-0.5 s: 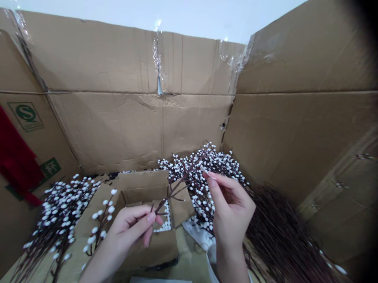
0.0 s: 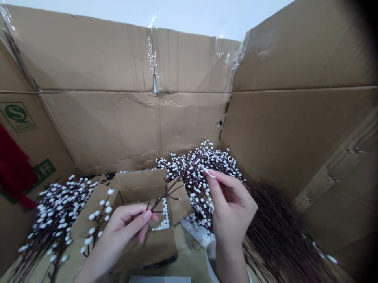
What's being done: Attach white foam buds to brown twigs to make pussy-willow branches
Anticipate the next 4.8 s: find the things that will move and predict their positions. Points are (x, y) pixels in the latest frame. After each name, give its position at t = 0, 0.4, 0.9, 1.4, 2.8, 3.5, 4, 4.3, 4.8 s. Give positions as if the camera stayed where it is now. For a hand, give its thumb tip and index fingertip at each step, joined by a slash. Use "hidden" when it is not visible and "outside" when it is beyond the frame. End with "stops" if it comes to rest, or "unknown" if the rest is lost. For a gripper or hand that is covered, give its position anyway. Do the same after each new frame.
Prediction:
brown forked twig: (172, 184) (170, 181) (169, 181) (176, 186) (175, 186) (143, 162) (128, 156) (117, 152) (92, 151)
small white paper scrap: (209, 173) (200, 169) (204, 170) (222, 168) (213, 177) (184, 282) outside stops
small cardboard box of foam buds: (142, 216) (142, 216) (142, 216) (142, 216) (142, 216) (142, 216) (142, 216) (142, 216) (132, 222)
left hand: (155, 210)/(158, 227) (152, 211)/(153, 226) (151, 211)/(151, 223) (153, 212)/(156, 232) (151, 211)/(156, 226) (125, 200)/(134, 202) (114, 196)/(124, 196) (103, 200)/(110, 203) (84, 201)/(85, 208)
right hand: (208, 177)/(205, 174) (204, 174)/(201, 175) (206, 174)/(204, 177) (223, 173)/(222, 174) (213, 182)/(216, 182) (190, 281)/outside outside/(178, 276) (174, 220)/(166, 221) (133, 250)/(143, 240)

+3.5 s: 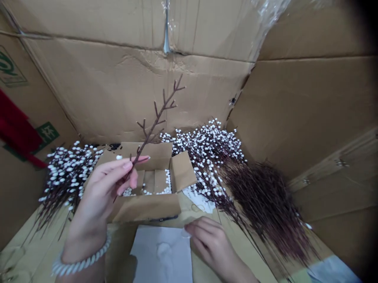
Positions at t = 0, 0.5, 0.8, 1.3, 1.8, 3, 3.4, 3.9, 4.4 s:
brown forked twig: (155, 126) (139, 117) (127, 110) (98, 105) (109, 138) hidden (38, 121) (46, 120) (39, 118)
small white paper scrap: (186, 232) (184, 244) stops
small cardboard box of foam buds: (149, 182) (149, 182) (149, 182) (141, 185) (139, 186) (154, 165) (164, 147) (156, 154) (154, 172)
willow branch with white buds: (107, 185) (107, 185) (107, 185) (107, 185) (107, 185) hidden (64, 194) (68, 193) (58, 204)
left hand: (137, 163)/(145, 165) (125, 158)/(136, 158) (114, 160)/(122, 163) (94, 159)/(96, 165) (120, 162)/(108, 162) unknown
right hand: (192, 232)/(182, 236) (194, 235)/(179, 227) (180, 187)/(171, 187) (142, 206)/(150, 200) (143, 216)/(146, 196) (174, 197)/(170, 167) (177, 180)/(185, 154) (172, 185)/(176, 157) (163, 208)/(150, 183)

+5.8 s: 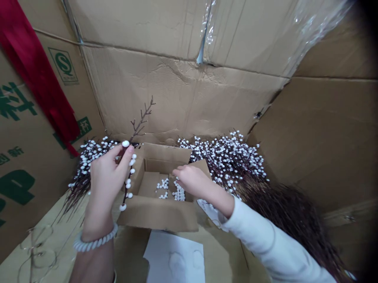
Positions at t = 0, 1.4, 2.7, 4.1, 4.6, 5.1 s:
brown forked twig: (139, 126) (121, 122) (171, 117) (184, 119) (197, 136) (199, 138)
willow branch with white buds: (128, 178) (122, 177) hidden (128, 201) stops
white foam bud: hidden hidden (203, 163) (192, 161) (186, 162) (182, 164)
left hand: (131, 148)/(131, 158) (122, 152)/(123, 145) (160, 155)/(163, 159) (178, 162)/(178, 162) (179, 165)/(178, 163) (175, 167)/(176, 163)

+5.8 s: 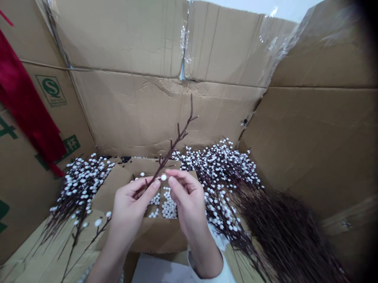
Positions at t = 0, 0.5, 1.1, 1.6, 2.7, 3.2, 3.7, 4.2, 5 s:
brown forked twig: (173, 147) (149, 144) (171, 148) (179, 155) (162, 147) (160, 149) (150, 143) (151, 147) (165, 163)
white foam bud: (164, 178) (150, 174) (142, 181) (144, 174) (148, 179) (144, 182) (138, 179) (142, 183) (161, 194)
white foam bud: hidden (172, 178) (167, 177) (167, 181) hidden hidden hidden (161, 172) (171, 173)
left hand: (161, 181)/(162, 178) (147, 170)/(151, 160) (158, 180)/(156, 182) (159, 181)/(162, 185) (144, 174)/(148, 177) (140, 176)/(144, 179) (136, 175)/(141, 170) (145, 176)/(146, 173) (159, 179)/(163, 186)
right hand: (167, 177)/(169, 171) (174, 179)/(181, 172) (167, 178)/(175, 173) (165, 181)/(174, 178) (146, 198)/(146, 193) (146, 206)/(147, 199) (141, 190)/(142, 188) (158, 167)/(158, 171) (172, 166)/(171, 176)

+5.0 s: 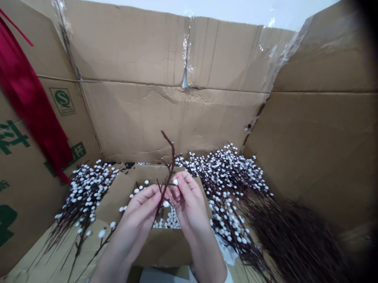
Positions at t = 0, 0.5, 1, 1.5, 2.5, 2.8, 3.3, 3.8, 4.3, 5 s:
brown forked twig: (170, 171) (163, 174) (161, 176) (168, 178) (166, 167) (153, 167) (149, 168) (154, 172) (152, 170) (151, 171)
white foam bud: (166, 204) (165, 213) (160, 215) (162, 213) (163, 198) (143, 192) (138, 196) (134, 198) (136, 195) (133, 196)
white foam bud: (175, 182) (175, 186) (169, 191) (168, 191) (158, 179) (143, 178) (135, 183) (133, 188) (135, 182) (133, 184)
white foam bud: hidden hidden hidden hidden (175, 179) (168, 182) (165, 184) (163, 184) (160, 184) (159, 186)
left hand: (164, 188)/(168, 194) (166, 190)/(168, 206) (167, 191)/(162, 209) (170, 188)/(165, 207) (168, 189)/(165, 190) (159, 186)/(156, 184) (160, 186)/(152, 186) (157, 185)/(151, 187) (159, 184)/(153, 184) (157, 187)/(149, 186)
right hand: (177, 174)/(176, 184) (177, 175)/(175, 187) (167, 181)/(169, 193) (169, 181)/(169, 192) (174, 179)/(176, 176) (166, 183)/(167, 178) (163, 184)/(164, 180) (159, 185)/(162, 182) (166, 177)/(159, 172) (160, 216)/(161, 208)

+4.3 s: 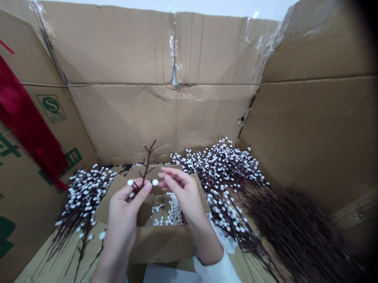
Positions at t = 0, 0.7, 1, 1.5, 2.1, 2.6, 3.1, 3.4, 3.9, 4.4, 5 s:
brown forked twig: (146, 169) (144, 170) (143, 169) (148, 171) (158, 179) (158, 180) (158, 180) (160, 181) (159, 181) (157, 181) (159, 187)
white foam bud: (130, 182) (127, 184) (126, 184) (130, 184) (138, 185) (139, 185) (140, 185) (142, 186) (141, 185) (140, 184) (145, 185)
white foam bud: (155, 182) (153, 184) (152, 183) (155, 186) (161, 190) (161, 190) (160, 188) (160, 188) (160, 188) (160, 187) (163, 192)
left hand: (153, 183)/(148, 183) (152, 185)/(144, 185) (151, 185)/(145, 184) (153, 188)/(149, 187) (156, 190)/(154, 192) (156, 189)/(156, 193) (155, 187)/(157, 190) (156, 189)/(158, 191) (156, 187)/(159, 190) (157, 186)/(157, 189) (157, 190)/(159, 194)
right hand: (161, 175)/(154, 171) (161, 214)/(161, 207) (159, 216)/(160, 208) (160, 176)/(159, 181) (161, 184)/(161, 182) (161, 183)/(159, 184) (162, 183)/(158, 185) (162, 183)/(158, 186) (160, 181)/(161, 182) (159, 179)/(163, 178) (163, 185)/(164, 182)

